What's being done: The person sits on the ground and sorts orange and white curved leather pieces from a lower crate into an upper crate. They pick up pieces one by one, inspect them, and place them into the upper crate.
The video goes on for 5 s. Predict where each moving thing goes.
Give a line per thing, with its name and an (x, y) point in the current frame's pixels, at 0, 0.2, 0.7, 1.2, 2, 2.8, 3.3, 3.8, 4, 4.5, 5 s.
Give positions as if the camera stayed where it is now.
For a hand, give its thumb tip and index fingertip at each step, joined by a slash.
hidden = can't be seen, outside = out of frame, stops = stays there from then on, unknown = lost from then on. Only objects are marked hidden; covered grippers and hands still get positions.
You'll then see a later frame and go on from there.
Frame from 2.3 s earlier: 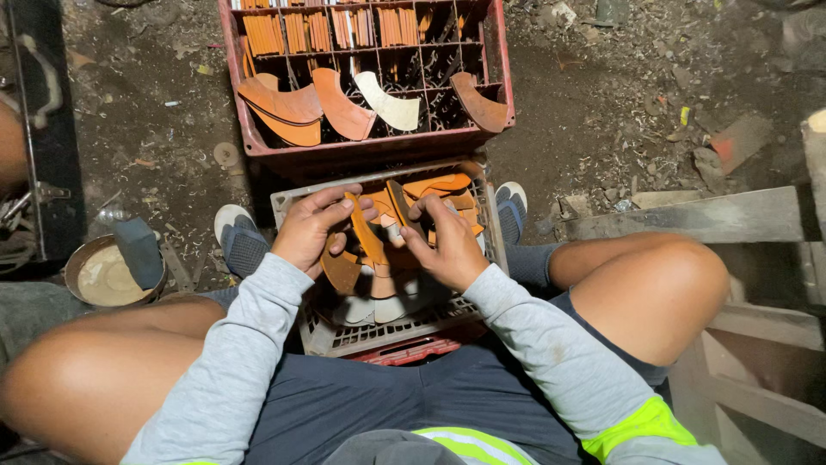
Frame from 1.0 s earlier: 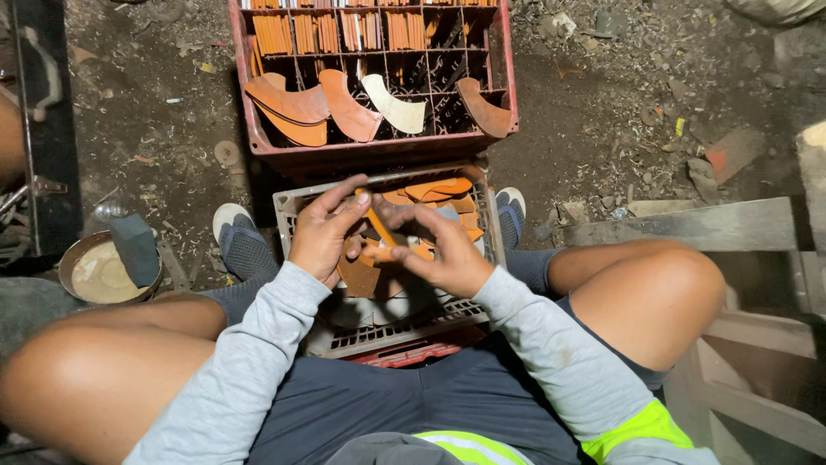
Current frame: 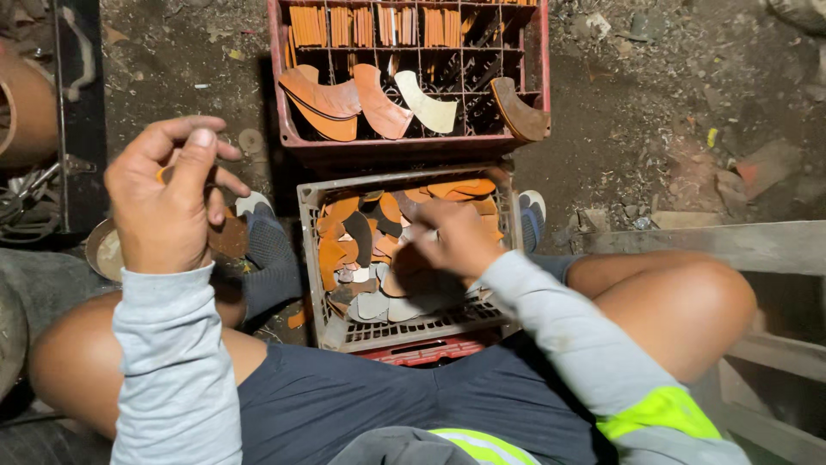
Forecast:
brown curved leather piece: (228, 236) (239, 251) hidden hidden hidden hidden hidden hidden hidden (354, 273) (337, 258)
orange curved leather piece: (165, 173) (198, 181) (253, 182) hidden hidden hidden hidden hidden hidden hidden hidden
bright orange curved leather piece: hidden hidden (367, 248) (427, 215) (431, 229) (743, 118) (697, 130) (460, 235) (477, 204) (484, 218) hidden
brown-backed curved leather piece: hidden hidden hidden hidden hidden hidden hidden (442, 232) (432, 218) (390, 218) (379, 218)
left hand: (208, 134)/(219, 129) (241, 153)/(249, 147) (293, 169)/(297, 162) (414, 236)/(420, 233) (411, 240)/(409, 232) (424, 260)/(425, 242) (455, 272)/(451, 263) (424, 233)/(429, 238) (399, 213)/(403, 219) (373, 204)/(378, 206) (355, 194)/(358, 194)
right hand: (417, 231)/(420, 224) (344, 264)/(341, 239) (377, 251)/(380, 227) (448, 225)/(447, 210) (451, 226)/(453, 214) (741, 152)/(761, 128) (700, 155)/(698, 134) (475, 237)/(477, 222) (492, 210)/(501, 201) (480, 247)/(489, 229) (471, 223)/(474, 224)

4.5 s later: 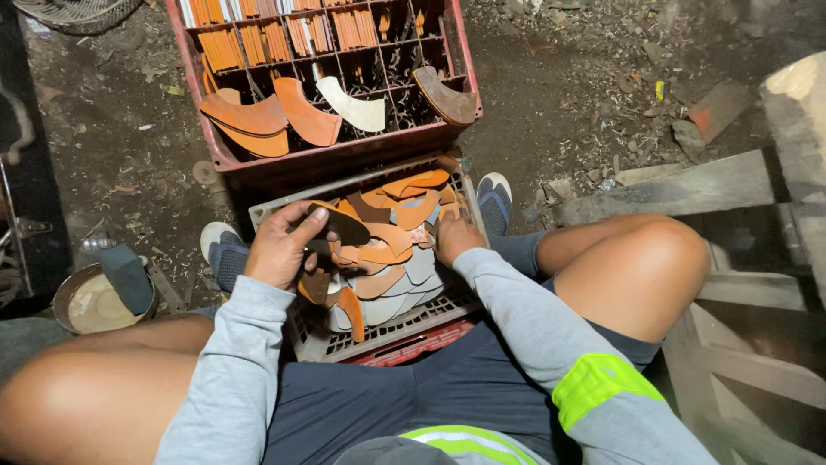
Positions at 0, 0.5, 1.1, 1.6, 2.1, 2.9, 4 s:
brown curved leather piece: (314, 284) (297, 272) (314, 287) (326, 299) (325, 312) (336, 289) (352, 273)
brown-backed curved leather piece: (341, 225) (333, 227) (401, 211) (390, 233) (391, 232) (370, 202) (364, 219)
orange and brown curved leather piece: hidden hidden hidden (377, 253) (382, 239) (367, 209) (360, 241)
left hand: (321, 214)/(328, 215) (304, 207)/(309, 207) (333, 255)/(313, 254) (354, 230)/(367, 243) (367, 237)/(375, 264) (324, 197)/(340, 235) (342, 205)/(356, 207)
right hand: (448, 239)/(455, 221) (426, 217)/(431, 218) (404, 223)/(410, 208) (397, 246)/(398, 226) (404, 241)/(402, 221) (391, 218)/(381, 199) (375, 248)/(367, 214)

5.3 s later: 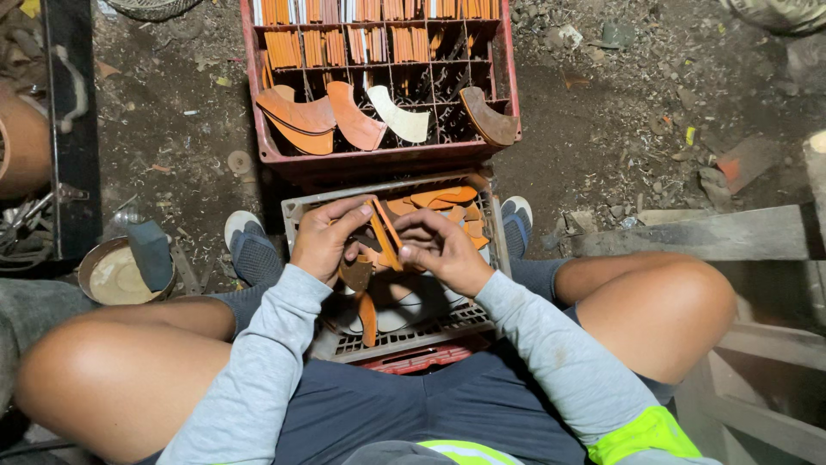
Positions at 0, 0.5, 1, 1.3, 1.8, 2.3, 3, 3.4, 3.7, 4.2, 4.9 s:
brown curved leather piece: (355, 273) (357, 274) (363, 279) (367, 275) (249, 245) (248, 251) (240, 262) hidden hidden hidden (345, 279)
brown-backed curved leather piece: (388, 226) (430, 237) (430, 232) (423, 234) hidden hidden hidden hidden hidden hidden hidden
orange and brown curved leather piece: (383, 242) (382, 231) (386, 228) (381, 238) (256, 200) (267, 202) (276, 211) (282, 213) (298, 220) (327, 236) (372, 241)
orange curved leather piece: hidden hidden hidden (379, 246) (248, 205) (254, 206) (260, 215) (270, 217) (288, 224) (319, 240) (367, 245)
reddish-brown curved leather piece: hidden hidden hidden hidden hidden hidden hidden hidden hidden (372, 222) (380, 239)
left hand: (366, 211)/(376, 202) (364, 209)/(375, 203) (366, 208)/(380, 205) (373, 208)/(380, 199) (211, 166)/(230, 147) (222, 170)/(243, 156) (241, 179)/(251, 165) (254, 182)/(260, 163) (280, 188)/(284, 170) (318, 203)/(322, 189) (362, 216)/(373, 204)
right hand: (404, 252)/(400, 225) (400, 257)/(398, 240) (403, 254)/(405, 244) (397, 249)/(401, 241) (434, 244)/(440, 212) (374, 245)/(379, 231) (372, 250)/(365, 228) (351, 289)/(347, 269) (389, 238)/(399, 215) (378, 254)/(376, 231) (380, 275)/(388, 241)

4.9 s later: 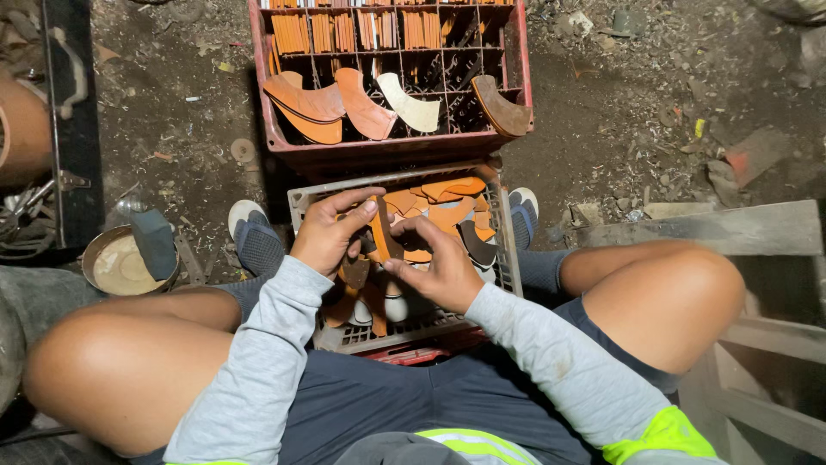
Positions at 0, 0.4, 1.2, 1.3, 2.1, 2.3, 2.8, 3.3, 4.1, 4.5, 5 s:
brown curved leather piece: (354, 270) (348, 269) (344, 278) hidden hidden hidden hidden (280, 243) (284, 254) (286, 254) hidden
orange and brown curved leather piece: (379, 232) (386, 228) (386, 218) (387, 225) (442, 149) (508, 98) (504, 102) stops
orange curved leather piece: (376, 236) (382, 232) (360, 243) (365, 251) (353, 254) (358, 262) (363, 257) (288, 219) (300, 220) stops
reddish-brown curved leather piece: (387, 230) (394, 223) (391, 214) (390, 222) (447, 148) (512, 95) (508, 99) stops
left hand: (371, 206)/(382, 194) (363, 203)/(374, 194) (356, 197)/(370, 195) (369, 197)/(386, 196) (361, 194)/(369, 184) (373, 202)/(381, 198) (377, 200)/(387, 202) (272, 163)/(288, 149) (299, 185)/(305, 168) stops
right hand: (389, 266)/(397, 232) (406, 251)/(400, 227) (406, 249)/(403, 222) (403, 254)/(401, 227) (471, 192)/(464, 153) (523, 133)/(527, 100) (526, 124)/(529, 94) (450, 224)/(451, 214) (399, 265)/(392, 251) (384, 270)/(385, 240) (361, 264)/(358, 243)

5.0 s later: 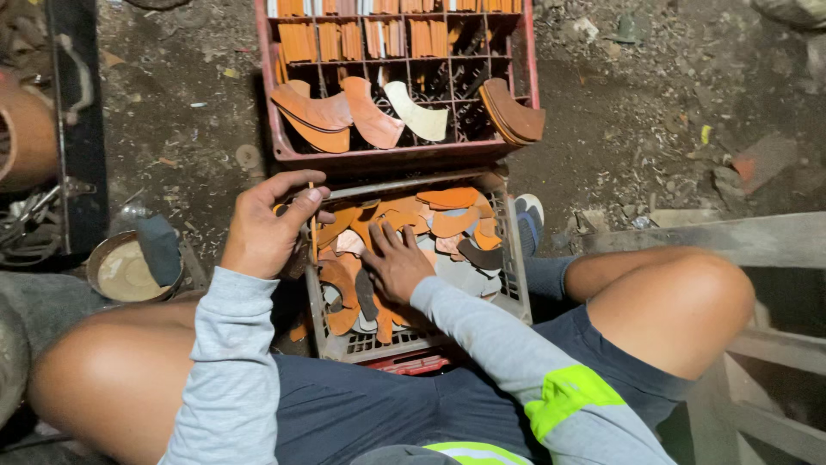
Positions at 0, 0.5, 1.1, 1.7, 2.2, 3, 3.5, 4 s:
orange curved leather piece: (314, 226) (301, 222) (326, 241) (300, 217) (280, 227) (285, 224) (288, 230) (402, 275)
wide orange curved leather piece: hidden hidden (382, 258) (442, 288) (445, 266) hidden hidden hidden
left hand: (317, 195)/(321, 178) (303, 190)/(308, 172) (337, 207)/(341, 192) (293, 181)/(300, 163) (277, 191)/(283, 174) (284, 192)/(289, 176) (288, 192)/(296, 177) (419, 252)/(422, 234)
right hand: (369, 270)/(366, 248) (343, 250)/(337, 244) (412, 237)/(418, 240) (438, 251)/(441, 244) (377, 283)/(376, 273) (374, 271)/(378, 267) (356, 267)/(358, 261) (434, 235)/(442, 228)

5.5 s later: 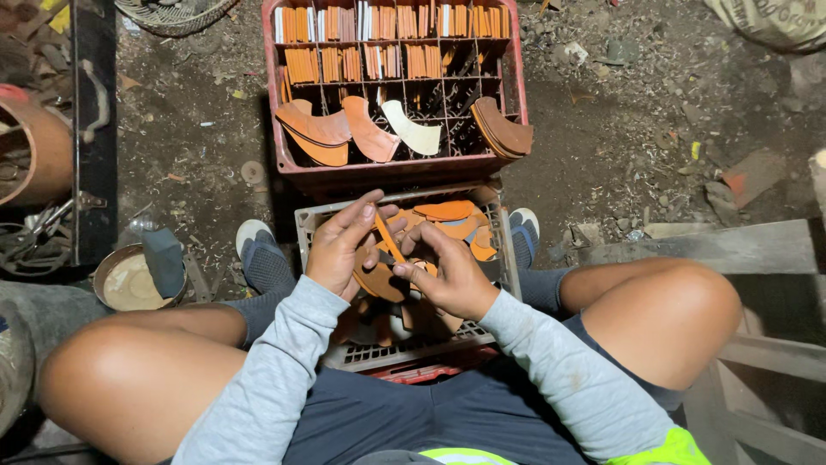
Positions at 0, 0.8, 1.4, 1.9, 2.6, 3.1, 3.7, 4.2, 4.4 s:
brown curved leather piece: (381, 282) (364, 278) (351, 277) hidden hidden hidden hidden hidden hidden
orange curved leather piece: (386, 239) (468, 152) (502, 124) (510, 124) stops
reddish-brown curved leather piece: (391, 239) (472, 151) (506, 122) (513, 120) stops
black leather piece with orange edge: hidden hidden hidden hidden (386, 260) (316, 191) (276, 189) (279, 194) (293, 200)
left hand: (365, 212)/(378, 195) (368, 209)/(370, 189) (357, 212)/(367, 207) (325, 218)/(328, 208) (393, 276)/(371, 266) (317, 221)/(298, 210) (279, 220)/(259, 210) (282, 219)/(264, 213) (293, 226)/(273, 217)
right hand: (398, 270)/(411, 254) (478, 189)/(488, 160) (514, 151)/(523, 124) (527, 173)/(536, 177) (495, 258)/(496, 232) (471, 249)/(478, 229) (342, 271)/(346, 268) (341, 278)/(348, 271) (355, 265)/(360, 258)

